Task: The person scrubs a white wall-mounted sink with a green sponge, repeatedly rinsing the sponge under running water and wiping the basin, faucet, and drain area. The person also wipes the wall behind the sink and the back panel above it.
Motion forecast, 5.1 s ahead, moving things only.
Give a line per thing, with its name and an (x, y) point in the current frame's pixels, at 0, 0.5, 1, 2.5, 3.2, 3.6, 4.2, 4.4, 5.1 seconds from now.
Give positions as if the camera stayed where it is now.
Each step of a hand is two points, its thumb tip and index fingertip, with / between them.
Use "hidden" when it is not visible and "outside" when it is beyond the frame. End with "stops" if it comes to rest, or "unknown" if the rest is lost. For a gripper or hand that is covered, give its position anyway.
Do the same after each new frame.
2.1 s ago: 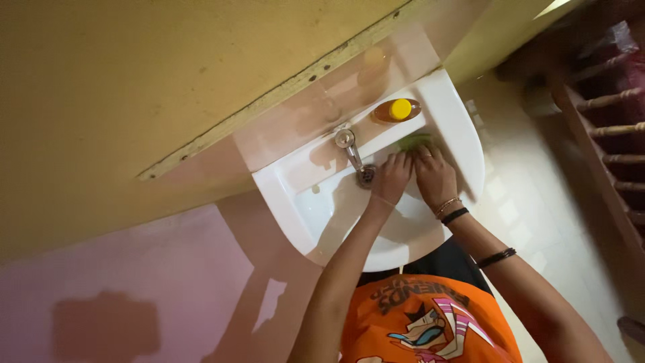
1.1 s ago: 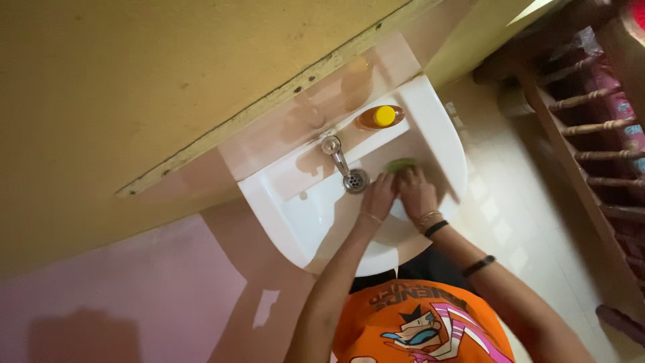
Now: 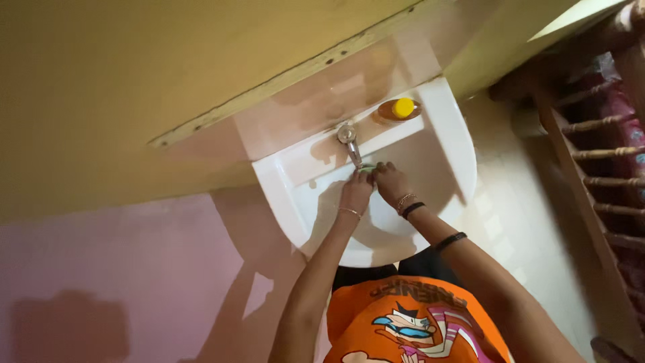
green sponge: (368, 169) (360, 225) hidden (366, 159) (362, 165) (377, 155) (360, 213) (362, 172) (377, 156)
left hand: (367, 183)/(367, 180) (350, 237)/(352, 235) (346, 235)/(347, 234) (357, 175)/(359, 171) (361, 180)/(360, 172) (377, 167)/(375, 164) (354, 223)/(355, 221) (361, 187)/(362, 186) (384, 171)/(382, 176)
right hand: (381, 181)/(376, 180) (366, 228)/(361, 229) (360, 231)/(356, 228) (372, 168)/(364, 161) (374, 172)/(367, 171) (385, 165)/(385, 161) (366, 220)/(367, 219) (371, 180)/(364, 181) (390, 160)/(383, 162)

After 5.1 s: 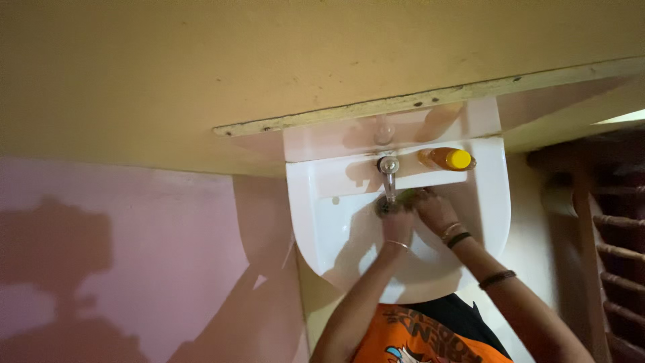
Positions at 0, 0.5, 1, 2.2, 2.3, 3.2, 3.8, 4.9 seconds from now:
green sponge: (406, 198) hidden hidden (420, 207) (401, 206) (435, 228) (402, 207) (404, 198)
left hand: (408, 214)/(405, 217) (367, 270)/(372, 264) (377, 255)/(375, 252) (399, 241)/(395, 233) (383, 247)/(378, 237) (362, 237)/(358, 229) (392, 179)/(395, 171) (393, 205)/(397, 197)
right hand: (419, 206)/(412, 206) (392, 263)/(384, 261) (383, 255)/(378, 245) (427, 224)/(426, 212) (407, 217)/(405, 209) (458, 233)/(449, 231) (404, 204)/(400, 198) (416, 192)/(410, 190)

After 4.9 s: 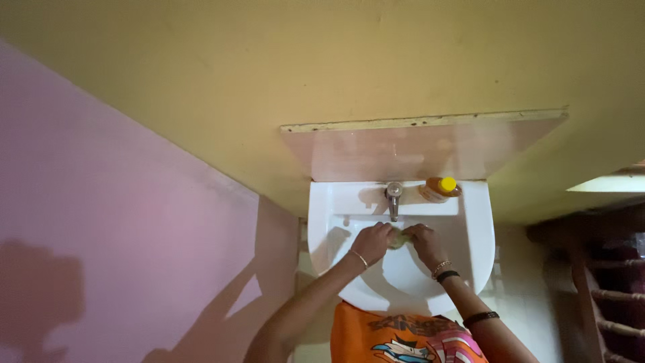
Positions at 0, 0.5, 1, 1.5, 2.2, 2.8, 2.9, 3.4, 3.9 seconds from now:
right hand: (410, 235)/(405, 233) (404, 235)/(397, 231) (406, 236)/(405, 231) (403, 243)/(401, 227) (402, 235)/(397, 232) (404, 237)/(400, 236) (398, 236)/(392, 234) (399, 246)/(395, 247) (400, 243)/(394, 242)

